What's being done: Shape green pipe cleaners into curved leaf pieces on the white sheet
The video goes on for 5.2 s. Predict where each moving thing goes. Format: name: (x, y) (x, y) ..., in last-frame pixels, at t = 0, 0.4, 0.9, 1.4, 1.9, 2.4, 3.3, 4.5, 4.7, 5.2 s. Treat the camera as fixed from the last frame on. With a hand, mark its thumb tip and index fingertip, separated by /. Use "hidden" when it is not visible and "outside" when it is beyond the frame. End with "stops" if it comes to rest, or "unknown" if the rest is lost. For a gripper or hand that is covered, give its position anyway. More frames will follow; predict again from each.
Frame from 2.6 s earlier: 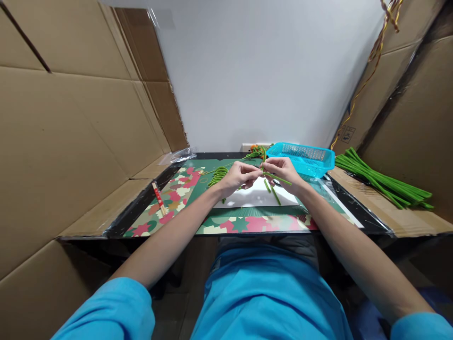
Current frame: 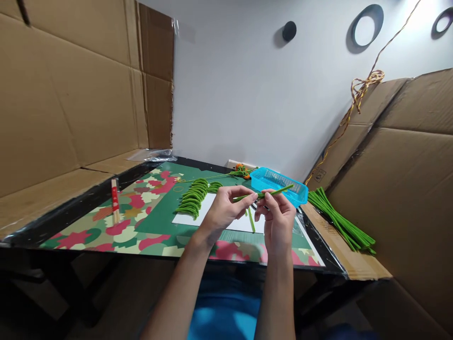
twisted green pipe cleaner piece: (262, 195) (260, 192) (263, 197) (269, 198) (271, 200) (264, 194) (275, 199) (277, 263) (261, 219) (271, 206)
left hand: (262, 195)/(259, 198) (261, 192)/(257, 195) (262, 195)/(257, 205) (268, 198)/(263, 205) (275, 203)/(267, 212) (269, 195)/(264, 198) (271, 198)/(273, 203) (274, 260)/(254, 278) (259, 225)/(248, 244) (254, 223)/(266, 212)
right hand: (266, 193)/(263, 193) (265, 191)/(262, 191) (264, 200)/(266, 198) (269, 198)/(268, 199) (273, 200)/(273, 202) (270, 199)/(274, 193) (282, 204)/(278, 207) (285, 251)/(271, 263) (269, 218)/(265, 225) (278, 201)/(274, 233)

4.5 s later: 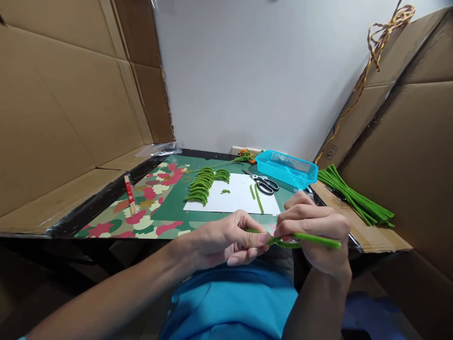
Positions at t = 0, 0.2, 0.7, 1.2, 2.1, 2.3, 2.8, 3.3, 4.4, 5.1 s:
twisted green pipe cleaner piece: (282, 240) (263, 199) (272, 185) (271, 199) (264, 184) (270, 181) (273, 183) (261, 191) (265, 192) (267, 197)
left hand: (278, 237)/(260, 255) (261, 205)/(252, 224) (257, 203)/(267, 191) (271, 204)/(255, 224) (254, 199)/(261, 192) (256, 201)/(266, 191) (255, 200)/(268, 193) (267, 195)/(264, 212) (270, 201)/(268, 213) (267, 199)/(266, 209)
right hand: (288, 228)/(275, 240) (270, 197)/(267, 204) (279, 179)/(277, 211) (275, 198)/(269, 213) (268, 187)/(259, 194) (272, 184)/(266, 197) (273, 183)/(266, 204) (267, 196)/(261, 202) (281, 186)/(272, 196) (264, 191)/(262, 197)

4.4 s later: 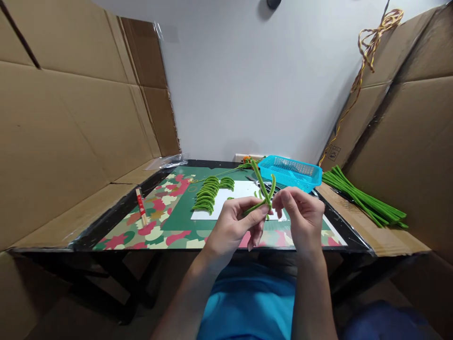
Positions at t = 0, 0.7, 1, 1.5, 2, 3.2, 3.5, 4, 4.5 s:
twisted green pipe cleaner piece: (267, 198) (269, 203) (264, 203) (264, 204) (263, 207) (264, 204) (265, 203) (264, 204) (271, 217)
left hand: (272, 207)/(271, 219) (270, 205)/(269, 215) (262, 203)/(263, 212) (262, 206)/(266, 210) (259, 200)/(262, 201) (257, 195)/(260, 199) (262, 194)/(262, 199) (268, 199)/(263, 215) (273, 213)/(270, 224)
right hand: (283, 192)/(275, 202) (266, 197)/(265, 203) (264, 198)/(264, 195) (264, 198)/(264, 199) (259, 196)/(261, 198) (263, 199)/(264, 201) (264, 199)/(267, 200) (273, 203)/(273, 202) (277, 200)/(275, 204)

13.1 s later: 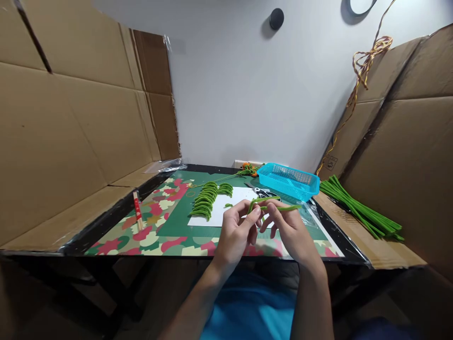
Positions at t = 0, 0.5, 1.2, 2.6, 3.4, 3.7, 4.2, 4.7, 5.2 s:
twisted green pipe cleaner piece: (263, 206) (268, 204) (264, 207) (266, 216) (263, 215) (268, 215) (263, 209) (255, 206) (258, 208)
left hand: (261, 207)/(260, 219) (271, 209)/(265, 223) (261, 204)/(259, 210) (267, 211)/(263, 218) (265, 211)/(259, 214) (270, 214)/(264, 216) (263, 207)/(259, 212) (258, 203)/(252, 208) (258, 206)/(255, 211)
right hand: (265, 205)/(253, 207) (268, 206)/(269, 195) (269, 215)/(270, 217) (271, 217)/(264, 212) (266, 221)/(263, 212) (268, 215)/(267, 214) (270, 209)/(264, 212) (262, 218)/(256, 211) (261, 211)/(257, 203)

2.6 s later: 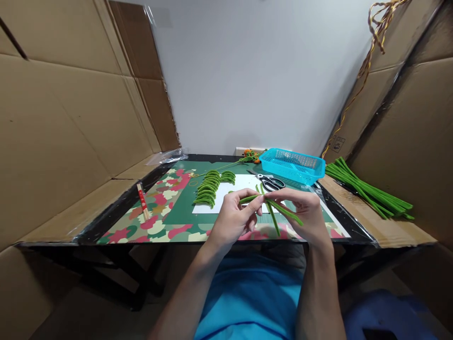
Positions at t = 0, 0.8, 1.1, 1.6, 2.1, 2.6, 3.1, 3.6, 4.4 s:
twisted green pipe cleaner piece: (267, 200) (264, 200) (269, 200) (264, 194) (256, 191) (258, 193) (253, 192) (263, 166) (260, 176)
left hand: (268, 195)/(264, 203) (266, 196)/(260, 199) (271, 198)/(265, 201) (264, 191)/(260, 196) (258, 187)/(253, 193) (258, 191)/(256, 196) (259, 187)/(251, 196) (264, 165)/(263, 168) (257, 173)/(261, 187)
right hand: (273, 201)/(265, 197) (267, 205)/(264, 197) (269, 199)/(269, 199) (271, 193)/(266, 197) (263, 203)/(256, 196) (262, 196)/(258, 188) (259, 194)/(252, 191) (264, 167)/(264, 169) (261, 174)/(261, 180)

